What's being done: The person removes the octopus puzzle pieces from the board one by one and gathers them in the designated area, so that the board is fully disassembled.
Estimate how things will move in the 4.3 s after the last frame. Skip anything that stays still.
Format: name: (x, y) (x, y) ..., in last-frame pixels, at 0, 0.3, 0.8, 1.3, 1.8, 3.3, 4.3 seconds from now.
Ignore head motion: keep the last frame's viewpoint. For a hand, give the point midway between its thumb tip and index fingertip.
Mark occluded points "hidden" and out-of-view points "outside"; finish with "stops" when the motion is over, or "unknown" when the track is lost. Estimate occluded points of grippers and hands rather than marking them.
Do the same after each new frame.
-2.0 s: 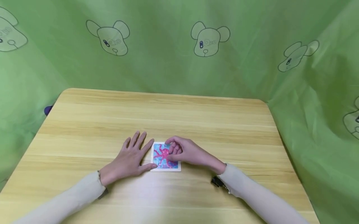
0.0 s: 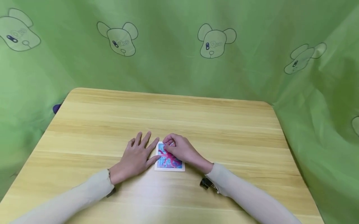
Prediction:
blue corner puzzle piece with pink tentacle tip: (162, 147) (162, 146) (174, 144) (195, 142) (201, 139) stops
left hand: (168, 147) (168, 147) (168, 149) (169, 154) (169, 154) (169, 151) (168, 149)
right hand: (173, 145) (174, 143) (185, 142) (206, 140) (213, 137) (190, 145) (175, 152)

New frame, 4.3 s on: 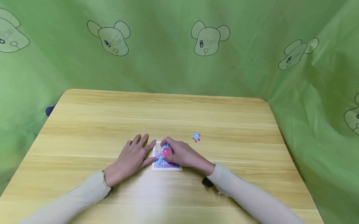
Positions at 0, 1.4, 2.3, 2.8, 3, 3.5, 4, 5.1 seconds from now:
blue edge puzzle piece with top of octopus head: (167, 147) (167, 147) (167, 147) (167, 147) (166, 146) (165, 146) (166, 144) (196, 139)
left hand: (165, 149) (165, 149) (165, 149) (165, 148) (165, 148) (165, 148) (165, 148) (168, 156)
right hand: (172, 151) (178, 148) (174, 148) (171, 149) (171, 148) (175, 145) (177, 143) (206, 137)

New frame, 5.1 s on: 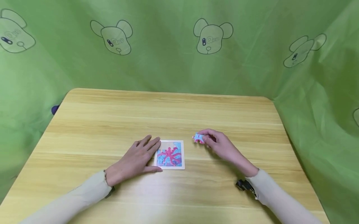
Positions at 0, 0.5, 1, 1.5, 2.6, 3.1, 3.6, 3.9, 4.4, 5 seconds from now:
blue edge puzzle piece with top of octopus head: (199, 138) (211, 137) stops
right hand: (208, 136) (221, 135) (223, 135) (221, 137) (199, 145) (183, 152) (182, 151) (182, 150) (185, 146) (190, 142)

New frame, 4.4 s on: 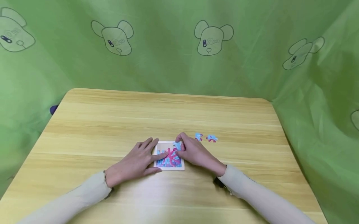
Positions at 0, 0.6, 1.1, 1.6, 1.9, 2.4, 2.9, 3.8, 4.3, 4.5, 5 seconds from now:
blue corner puzzle piece with curved pink tentacle: (177, 146) (179, 145) (191, 145) (208, 142) (218, 141) (225, 140) stops
left hand: (174, 161) (174, 161) (174, 161) (174, 162) (174, 162) (174, 162) (174, 161) (174, 162) (173, 163) (170, 164) (166, 155)
right hand: (185, 147) (189, 143) (200, 141) (218, 140) (227, 138) (235, 137) (236, 135) (206, 144) (177, 151) (174, 153) (172, 154)

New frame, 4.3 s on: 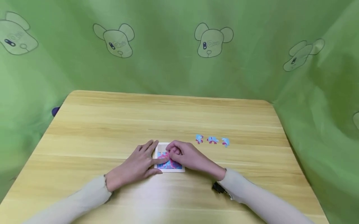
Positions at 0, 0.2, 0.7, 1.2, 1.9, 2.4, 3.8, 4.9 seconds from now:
blue edge puzzle piece with pink tentacle stripe: (161, 156) (161, 156) (161, 156) (160, 157) (160, 157) (161, 158) (189, 151) (200, 150)
left hand: (174, 165) (171, 165) (166, 157) (167, 154) stops
right hand: (177, 152) (175, 155) (173, 156) (170, 157) (170, 156) (171, 157) (201, 150) (209, 149)

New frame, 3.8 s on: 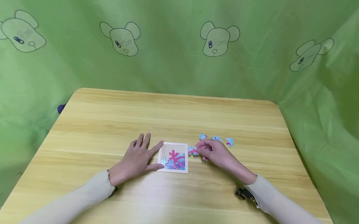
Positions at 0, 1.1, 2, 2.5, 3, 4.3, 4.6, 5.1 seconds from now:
blue edge puzzle piece with pink tentacle stripe: (193, 151) (203, 149) stops
pink octopus body puzzle piece: (173, 156) (173, 156) (173, 156) (173, 156) (174, 156) (180, 154) (193, 153) (215, 146)
right hand: (204, 149) (213, 149) (209, 148) (187, 158) (182, 157) (190, 158) (202, 155) (224, 150)

